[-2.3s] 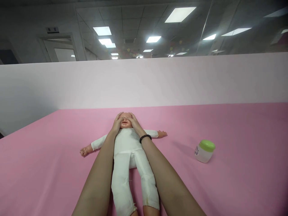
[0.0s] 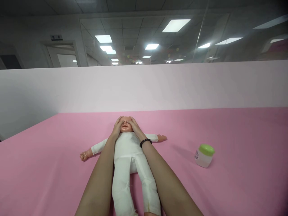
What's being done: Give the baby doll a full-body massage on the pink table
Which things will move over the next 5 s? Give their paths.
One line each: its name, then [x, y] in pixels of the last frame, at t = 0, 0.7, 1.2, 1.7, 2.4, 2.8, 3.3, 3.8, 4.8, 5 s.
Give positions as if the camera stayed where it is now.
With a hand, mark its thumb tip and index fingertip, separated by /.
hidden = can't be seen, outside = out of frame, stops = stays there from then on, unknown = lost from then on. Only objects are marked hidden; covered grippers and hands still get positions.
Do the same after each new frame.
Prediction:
left hand: [124, 121]/[123, 116] [124, 120]/[123, 116] [123, 120]/[123, 116] [126, 130]/[122, 117] stops
right hand: [128, 121]/[128, 116] [128, 119]/[128, 117] [129, 118]/[128, 117] [131, 121]/[129, 119] [131, 121]/[129, 119] [131, 121]/[129, 119] [131, 122]/[129, 120] [130, 122]/[128, 120] [128, 128]/[129, 117] [129, 126]/[129, 118]

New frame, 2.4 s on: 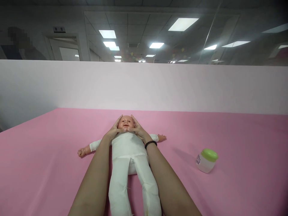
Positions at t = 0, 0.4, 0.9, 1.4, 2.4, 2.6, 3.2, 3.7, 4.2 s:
left hand: [126, 130]/[123, 116] [125, 129]/[123, 116] [125, 129]/[123, 116] [125, 129]/[122, 116] [126, 129]/[122, 116] [126, 129]/[122, 116] [125, 128]/[122, 116] [122, 121]/[121, 116] [122, 134]/[118, 126]
right hand: [132, 121]/[130, 118] [132, 120]/[130, 118] [131, 121]/[129, 119] [131, 122]/[129, 119] [128, 127]/[130, 116] [129, 125]/[129, 117] [129, 129]/[131, 116] [129, 121]/[132, 115] [136, 131]/[134, 132]

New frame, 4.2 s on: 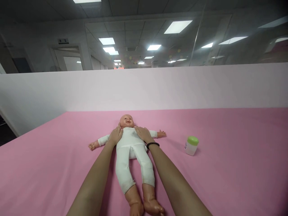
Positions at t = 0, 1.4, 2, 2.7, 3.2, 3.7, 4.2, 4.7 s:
small jar with green lid: [191, 145] hidden [150, 146] [150, 142] [165, 142] stops
left hand: [124, 129]/[121, 124] [119, 125]/[125, 120] [129, 128]/[143, 133] [129, 128]/[144, 133] [129, 128]/[144, 133] [131, 128]/[147, 130] [135, 141]/[138, 141] [136, 142]/[132, 132]
right hand: [136, 127]/[135, 128] [171, 133]/[170, 133] [149, 132]/[147, 126] [148, 137]/[145, 136] [141, 138]/[143, 124] [129, 145]/[130, 126] [133, 138]/[128, 134] [128, 137]/[130, 129]

